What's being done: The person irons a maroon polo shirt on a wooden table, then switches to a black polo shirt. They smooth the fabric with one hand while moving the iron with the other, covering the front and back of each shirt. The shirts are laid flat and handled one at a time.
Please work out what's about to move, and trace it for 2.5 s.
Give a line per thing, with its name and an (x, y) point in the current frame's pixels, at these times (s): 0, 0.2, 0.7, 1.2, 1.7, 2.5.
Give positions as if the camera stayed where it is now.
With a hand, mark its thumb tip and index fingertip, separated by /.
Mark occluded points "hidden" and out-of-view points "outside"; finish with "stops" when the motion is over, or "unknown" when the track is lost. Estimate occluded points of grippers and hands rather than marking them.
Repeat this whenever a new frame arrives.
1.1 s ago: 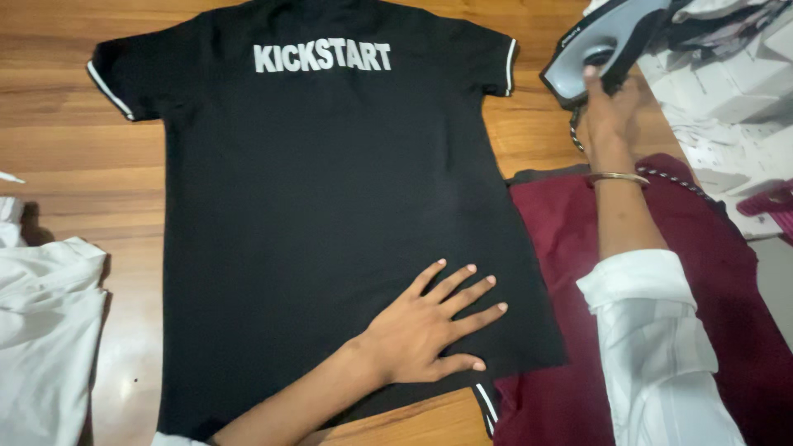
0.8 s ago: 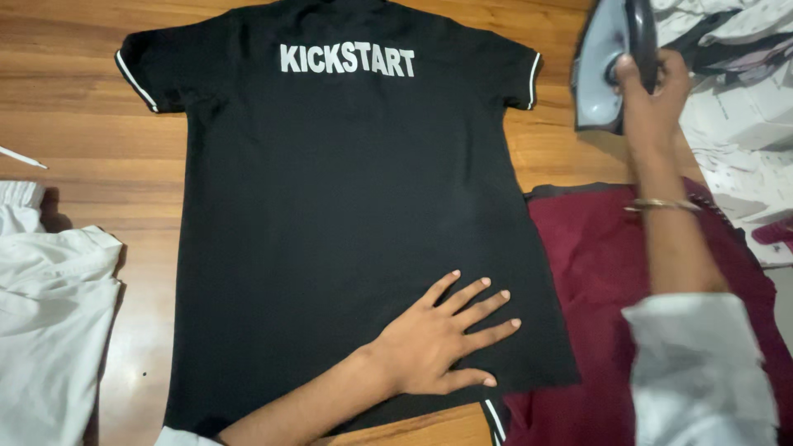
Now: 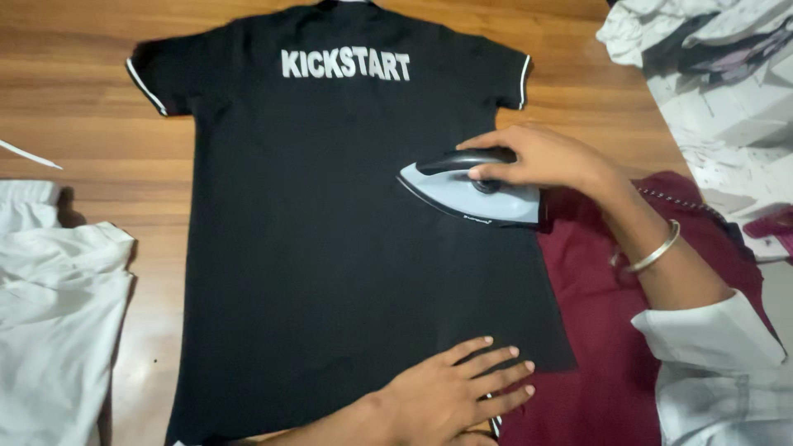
light blue and black iron: (477, 188) (491, 226) (497, 272) (471, 212) (423, 262) (369, 307)
left hand: outside/(530, 392) outside/(534, 389) outside/(524, 394) outside/(525, 400) (481, 436)/(512, 381) outside/(516, 394)
right hand: (475, 185)/(462, 156) (491, 224)/(471, 191) (508, 286)/(478, 241) (472, 210)/(453, 177) (437, 265)/(407, 230) (399, 315)/(360, 288)

